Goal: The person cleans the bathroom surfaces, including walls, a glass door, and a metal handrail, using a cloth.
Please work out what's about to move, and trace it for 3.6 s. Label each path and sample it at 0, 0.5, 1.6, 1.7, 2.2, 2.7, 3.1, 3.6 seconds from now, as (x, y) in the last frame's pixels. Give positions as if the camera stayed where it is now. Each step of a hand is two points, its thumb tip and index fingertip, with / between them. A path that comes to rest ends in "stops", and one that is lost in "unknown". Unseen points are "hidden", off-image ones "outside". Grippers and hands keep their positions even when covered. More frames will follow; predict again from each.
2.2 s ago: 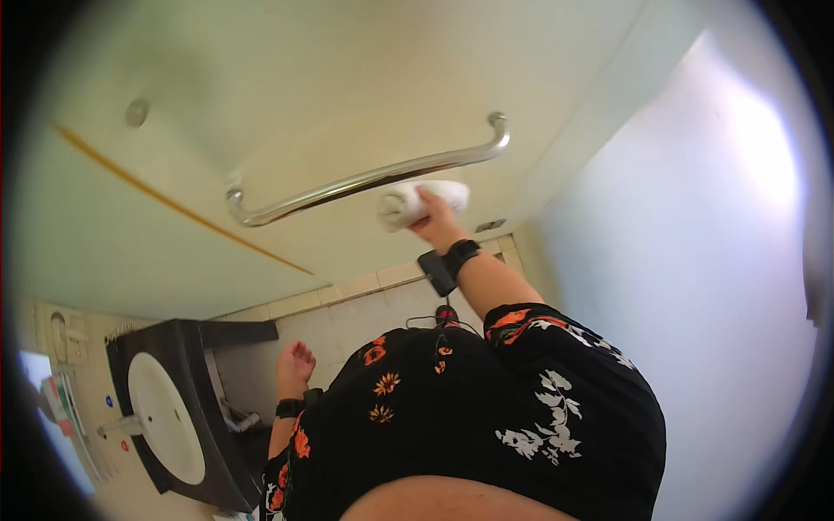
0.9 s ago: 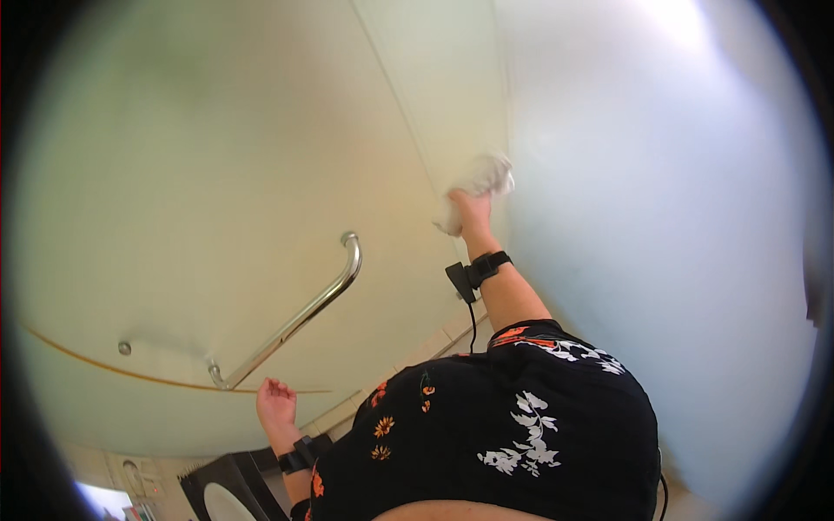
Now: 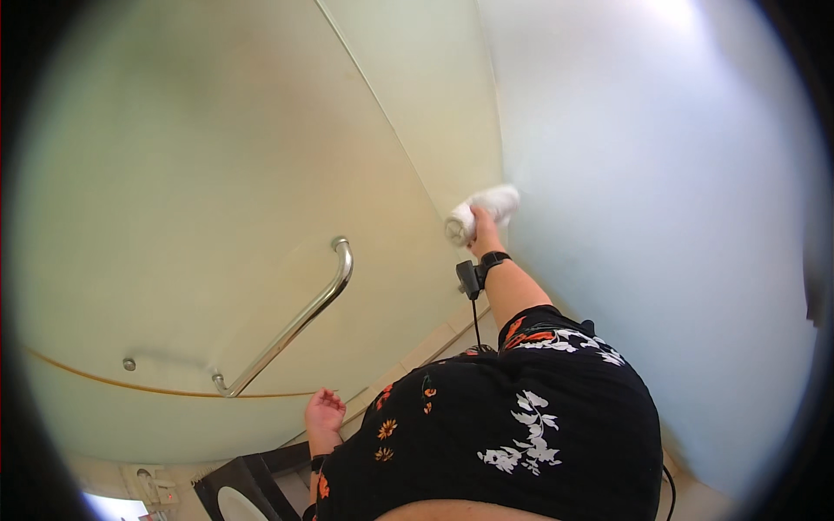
white folded cloth: (482, 210) (454, 206) (298, 163) (285, 228) (318, 248) (269, 306) (246, 340) (285, 167)
left hand: (319, 389)/(323, 393) (327, 406)/(332, 409) (341, 396)/(345, 398) (340, 395)/(344, 398) (339, 404)/(343, 407) (332, 427)/(335, 428) (326, 434)/(329, 435) (327, 406)/(330, 408)
right hand: (469, 206)/(472, 208) (433, 207)/(446, 204) (332, 208)/(309, 183) (333, 240)/(307, 231) (362, 261)/(334, 250) (307, 316)/(283, 310) (262, 342)/(251, 347) (321, 177)/(302, 156)

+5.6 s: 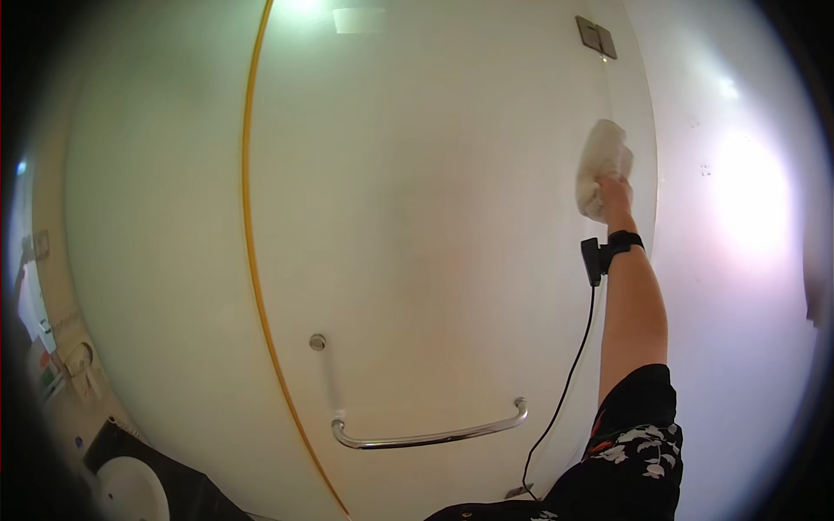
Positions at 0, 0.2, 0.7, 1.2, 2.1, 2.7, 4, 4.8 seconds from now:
white folded cloth: (603, 167) (597, 136) (395, 50) (300, 345) (549, 351) (294, 396) (582, 310) (583, 373)
right hand: (591, 170)/(598, 167) (583, 143)/(599, 129) (404, 99)/(394, 63) (328, 362)/(322, 362) (527, 363)/(558, 347) (324, 421)/(313, 404) (557, 336)/(587, 318) (565, 385)/(582, 373)

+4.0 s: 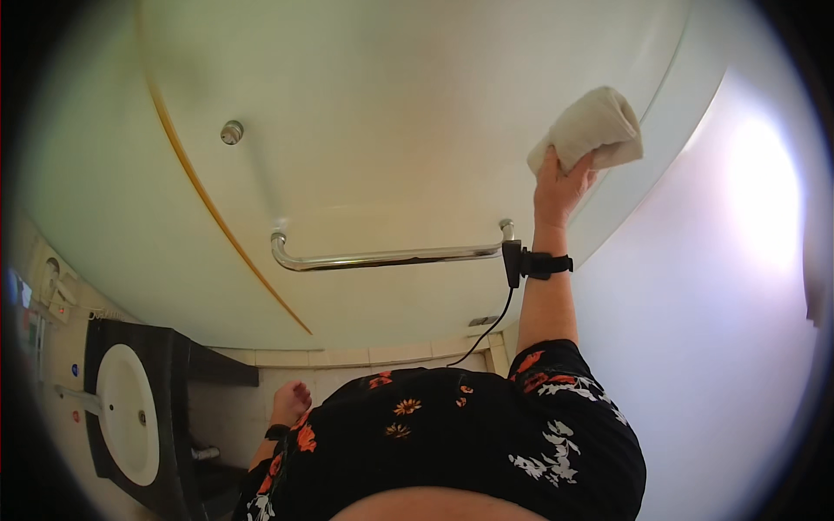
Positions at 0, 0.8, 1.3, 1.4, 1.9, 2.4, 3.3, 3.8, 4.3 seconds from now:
white folded cloth: (590, 132) (571, 207) (541, 181) (567, 176) (551, 227) (583, 220) (565, 246) (518, 255) (487, 232)
left hand: (297, 382)/(298, 386) (277, 403)/(280, 407) (286, 351)/(289, 354) (291, 337)/(294, 340) (292, 342)/(295, 346) (303, 359)/(306, 362) (336, 363)/(339, 367) (339, 363)/(343, 367) (334, 371)/(337, 375)
right hand: (553, 151)/(594, 143) (548, 214)/(569, 206) (523, 209)/(546, 186) (547, 199)/(571, 180) (523, 237)/(544, 231) (558, 217)/(569, 214) (548, 241)/(559, 240) (509, 269)/(516, 250) (497, 258)/(501, 232)

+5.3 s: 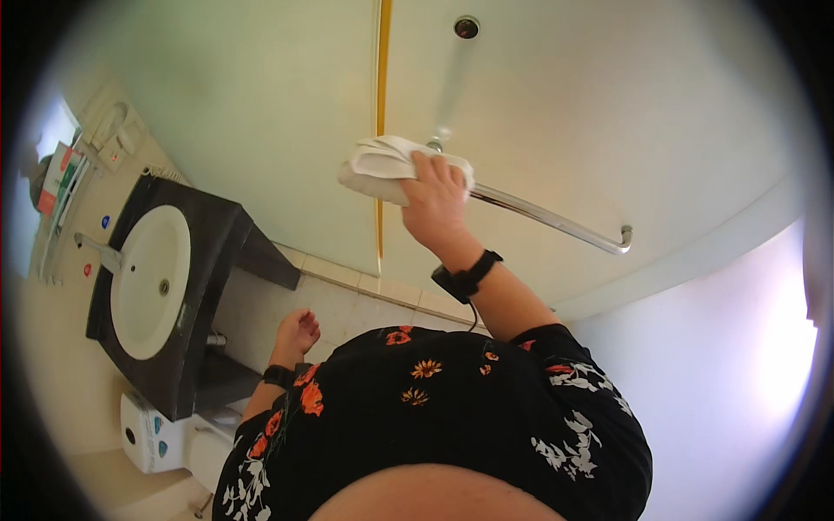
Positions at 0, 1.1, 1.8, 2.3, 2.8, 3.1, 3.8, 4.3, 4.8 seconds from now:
white folded cloth: (400, 171) (557, 275) (450, 262) (597, 305) (467, 261) (573, 278) (627, 311) (626, 302) (642, 300)
left hand: (305, 311)/(306, 315) (299, 312)/(299, 315) (284, 329)/(287, 333) (410, 261)/(411, 265) (340, 279)/(344, 281) (348, 276)/(348, 279) (421, 291)/(422, 295) (451, 283)/(451, 288) (454, 264)/(454, 271)
right hand: (413, 195)/(406, 180) (553, 265)/(546, 256) (435, 272)/(446, 259) (594, 296)/(595, 299) (472, 254)/(464, 253) (566, 282)/(571, 280) (610, 298)/(623, 309) (617, 290)/(622, 294) (621, 290)/(637, 298)

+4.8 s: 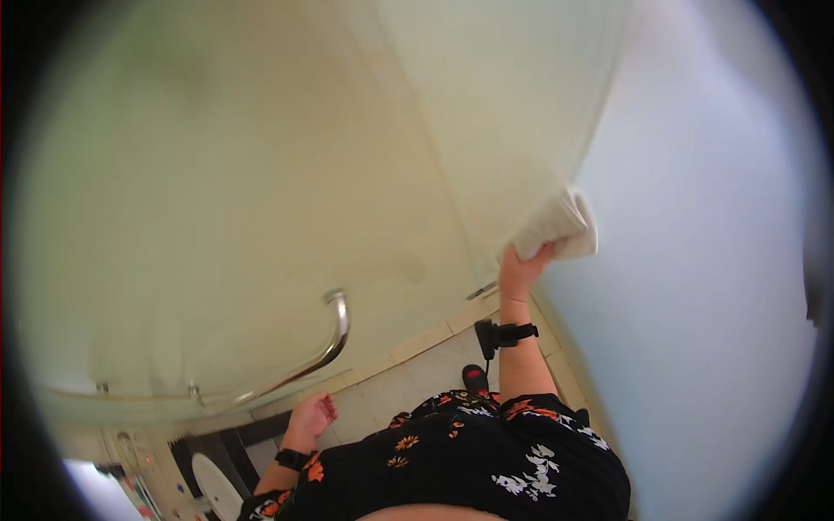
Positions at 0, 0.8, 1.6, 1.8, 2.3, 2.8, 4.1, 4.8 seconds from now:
white folded cloth: (555, 227) (70, 382) (214, 420) (248, 416) (119, 418) (97, 418) (238, 417) (256, 412)
left hand: (320, 392)/(325, 396) (279, 456)/(283, 459) (305, 499)/(307, 499) (321, 506)/(322, 507) (296, 492)/(297, 493) (323, 505)/(325, 506) (341, 475)/(343, 476) (370, 485)/(370, 484)
right hand: (513, 246)/(547, 230) (138, 400)/(88, 393) (217, 416)/(214, 412) (246, 412)/(246, 407) (126, 410)/(116, 409) (98, 408)/(87, 414) (239, 411)/(238, 409) (260, 408)/(260, 406)

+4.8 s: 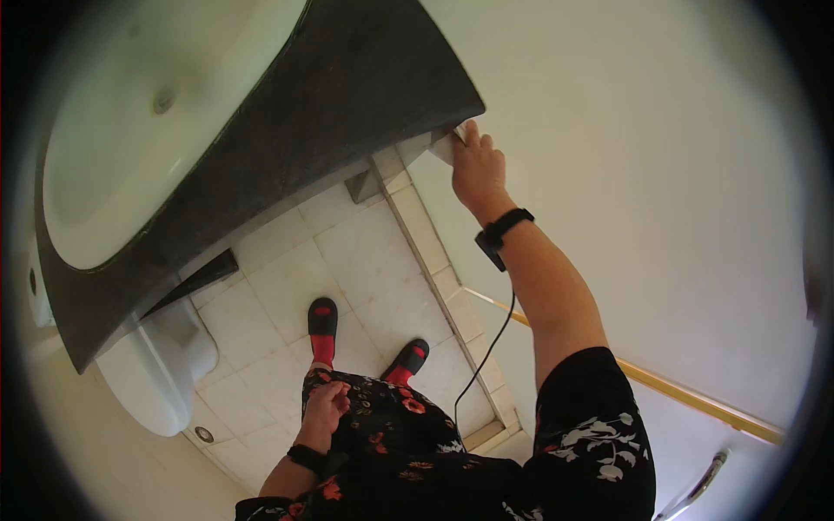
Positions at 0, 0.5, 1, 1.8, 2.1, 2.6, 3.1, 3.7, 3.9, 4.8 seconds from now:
white folded cloth: (447, 146) (552, 147) hidden hidden hidden hidden hidden hidden hidden hidden
left hand: (336, 386)/(340, 387) (306, 337)/(307, 339) (287, 289)/(289, 303) (269, 225)/(274, 254) (231, 244)/(231, 283) (240, 222)/(238, 236) unknown
right hand: (464, 168)/(465, 164) (598, 186)/(592, 171) unknown

